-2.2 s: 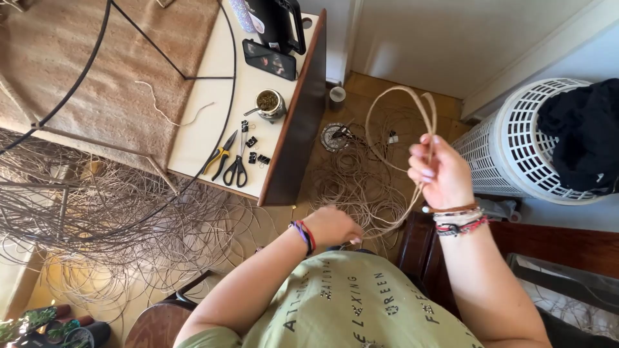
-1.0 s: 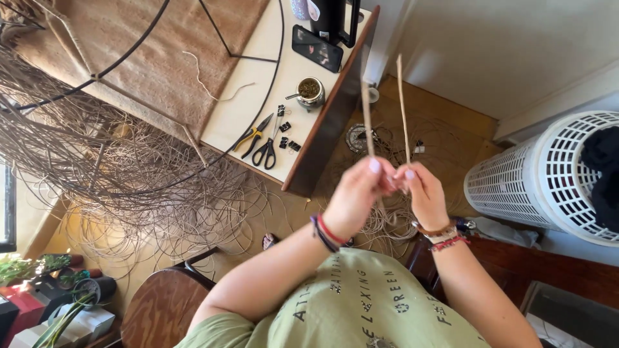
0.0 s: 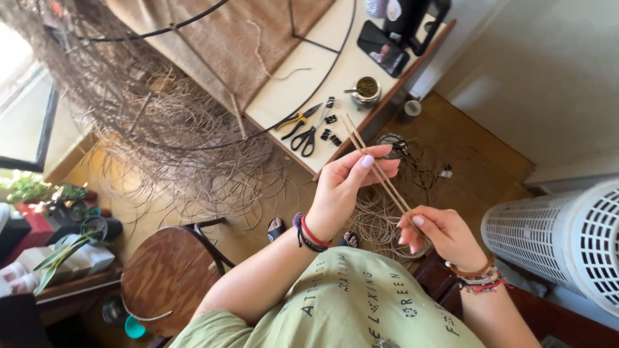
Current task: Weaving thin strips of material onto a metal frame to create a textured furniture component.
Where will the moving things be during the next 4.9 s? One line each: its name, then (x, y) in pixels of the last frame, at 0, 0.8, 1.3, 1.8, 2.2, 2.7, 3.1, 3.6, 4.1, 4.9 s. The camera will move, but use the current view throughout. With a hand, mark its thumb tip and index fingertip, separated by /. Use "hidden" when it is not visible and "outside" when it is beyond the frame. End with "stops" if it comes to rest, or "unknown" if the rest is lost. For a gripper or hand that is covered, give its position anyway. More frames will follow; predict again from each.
tan paper cord strand: (391, 189) (308, 175) (230, 182) (244, 160) (218, 159) (203, 182) (220, 153) (206, 144) (190, 173) (191, 167)
left hand: (369, 157)/(388, 148) (255, 172)/(273, 166) (228, 200)/(234, 148) (108, 131)/(105, 110) (163, 163)/(184, 155) (203, 191)/(192, 131) (108, 129)/(110, 135) (123, 133)/(146, 128) (179, 178)/(181, 171) (154, 167)/(166, 164)
right hand: (414, 217)/(400, 228) (354, 195)/(345, 190) (242, 191)/(251, 191) (292, 190)/(291, 186) (253, 184)/(254, 177) (210, 176)/(219, 176) (291, 182)/(291, 181) (264, 170)/(264, 172) (195, 177)/(201, 171) (220, 177)/(221, 172)

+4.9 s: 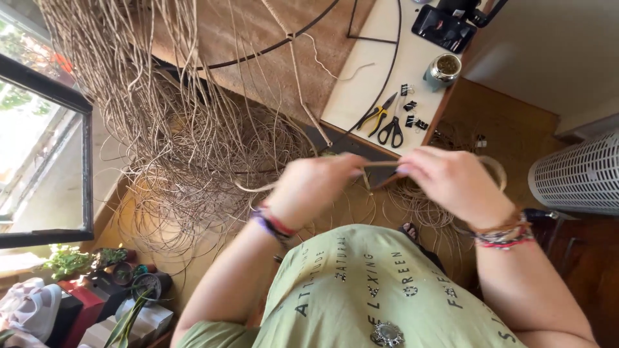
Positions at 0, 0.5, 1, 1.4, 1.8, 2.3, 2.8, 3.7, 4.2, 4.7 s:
tan paper cord strand: (381, 164) (355, 157) (341, 147) (318, 73) outside outside outside outside outside outside
left hand: (357, 171)/(361, 166) (293, 158)/(300, 155) (284, 160)/(290, 152) (285, 86)/(297, 79) outside outside outside outside outside outside
right hand: (407, 169)/(401, 164) (419, 163)/(411, 160) (402, 147)/(391, 144) (357, 64)/(343, 59) outside outside outside outside outside outside

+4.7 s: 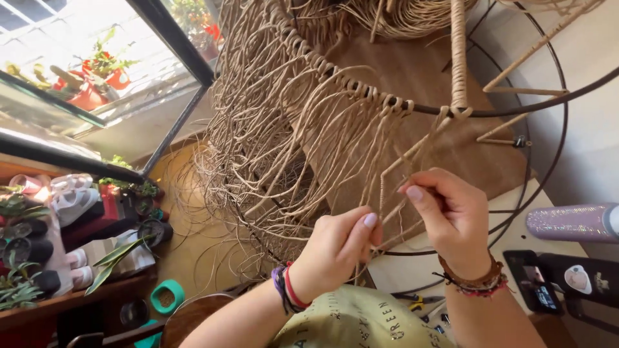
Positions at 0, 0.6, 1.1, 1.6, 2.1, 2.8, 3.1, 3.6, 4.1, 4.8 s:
tan paper cord strand: (404, 193) (415, 200) (423, 181) (422, 176) (415, 197) (425, 176) (423, 178) (417, 195) (419, 179) (404, 191)
left hand: (371, 218)/(376, 244) (383, 224)/(365, 245) (426, 200)/(410, 206) (420, 207)/(405, 212) (357, 245)/(345, 247) (416, 204)/(408, 203) (420, 208)/(415, 203) (360, 240)/(345, 244) (399, 222)/(390, 223) (389, 225)/(377, 233)
right hand: (409, 187)/(403, 188) (427, 182)/(419, 188) (434, 193)/(419, 190) (430, 186)/(416, 196) (435, 190)/(416, 197) (432, 188)/(419, 201) (433, 187)/(418, 200) (437, 184)/(419, 196) (424, 185)/(413, 199) (418, 185)/(406, 199)

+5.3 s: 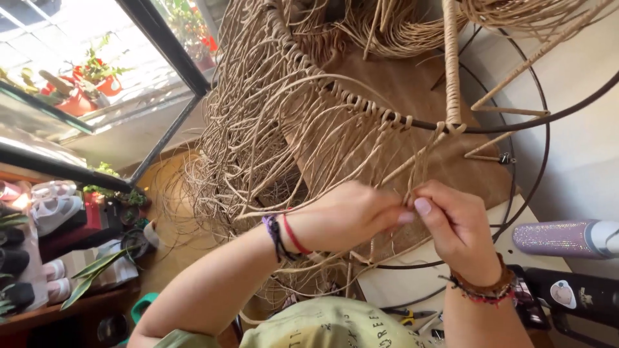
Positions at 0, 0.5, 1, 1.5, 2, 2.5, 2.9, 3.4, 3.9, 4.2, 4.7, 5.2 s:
tan paper cord strand: (411, 188) (407, 208) (415, 183) (404, 204) (405, 177) (405, 178) (416, 164) (413, 148) (415, 132) (402, 165) (415, 160) (392, 191)
left hand: (406, 218)/(392, 224) (343, 268)/(328, 270) (407, 200)/(397, 220) (326, 251)/(316, 253) (381, 248)/(361, 235) (399, 216)/(385, 201) (411, 141)/(394, 129) (382, 44)/(392, 65) (390, 24)/(401, 43) (370, 249)/(382, 210) (408, 192)/(422, 178) (430, 125)/(422, 119)
right hand: (420, 197)/(410, 213) (423, 198)/(414, 217) (408, 198)/(403, 220) (416, 193)/(409, 215) (413, 196)/(406, 213) (412, 225)/(407, 195) (421, 206)/(409, 195) (421, 196)/(411, 188) (429, 193)/(418, 186) (413, 198)/(395, 191) (394, 204)/(399, 191) (370, 204)/(370, 220)

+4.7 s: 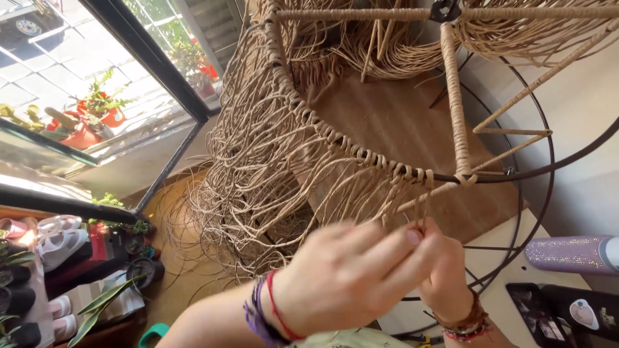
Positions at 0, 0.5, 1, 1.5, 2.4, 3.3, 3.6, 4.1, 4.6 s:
tan paper cord strand: (423, 208) (402, 238) (372, 204) (341, 242) hidden hidden hidden hidden hidden
left hand: (421, 257)/(434, 241) (437, 184)/(429, 178) (385, 185)/(382, 152) (260, 287)/(289, 277) outside outside outside outside outside
right hand: (404, 246)/(408, 231) (380, 246)/(380, 261) (317, 316)/(323, 307) (320, 329)/(326, 287) outside outside outside outside outside

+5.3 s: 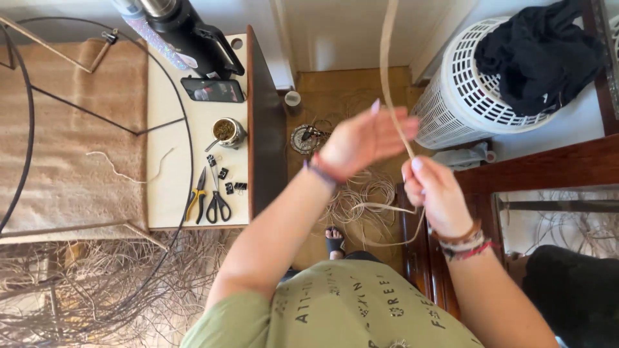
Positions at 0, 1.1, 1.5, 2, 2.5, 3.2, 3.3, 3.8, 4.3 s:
tangled tan paper cord strand: (401, 179) (360, 160) (359, 168) (359, 126) (360, 151) (365, 165) (364, 160) (377, 136) (362, 163)
left hand: (380, 100)/(411, 107) (345, 217)/(354, 223) (335, 85)/(351, 83) (375, 186)/(379, 187) (369, 140)/(359, 138) (368, 167)/(368, 143) (353, 147)/(356, 144) (380, 142)/(375, 124) (319, 174)/(322, 169)
right hand: (418, 162)/(404, 176) (393, 105)/(370, 108) (383, 198)/(382, 214) (381, 112)/(362, 117) (420, 144)/(413, 159) (391, 144)/(385, 147) (411, 134)/(399, 141) (414, 122)/(401, 132) (426, 121)/(414, 132)

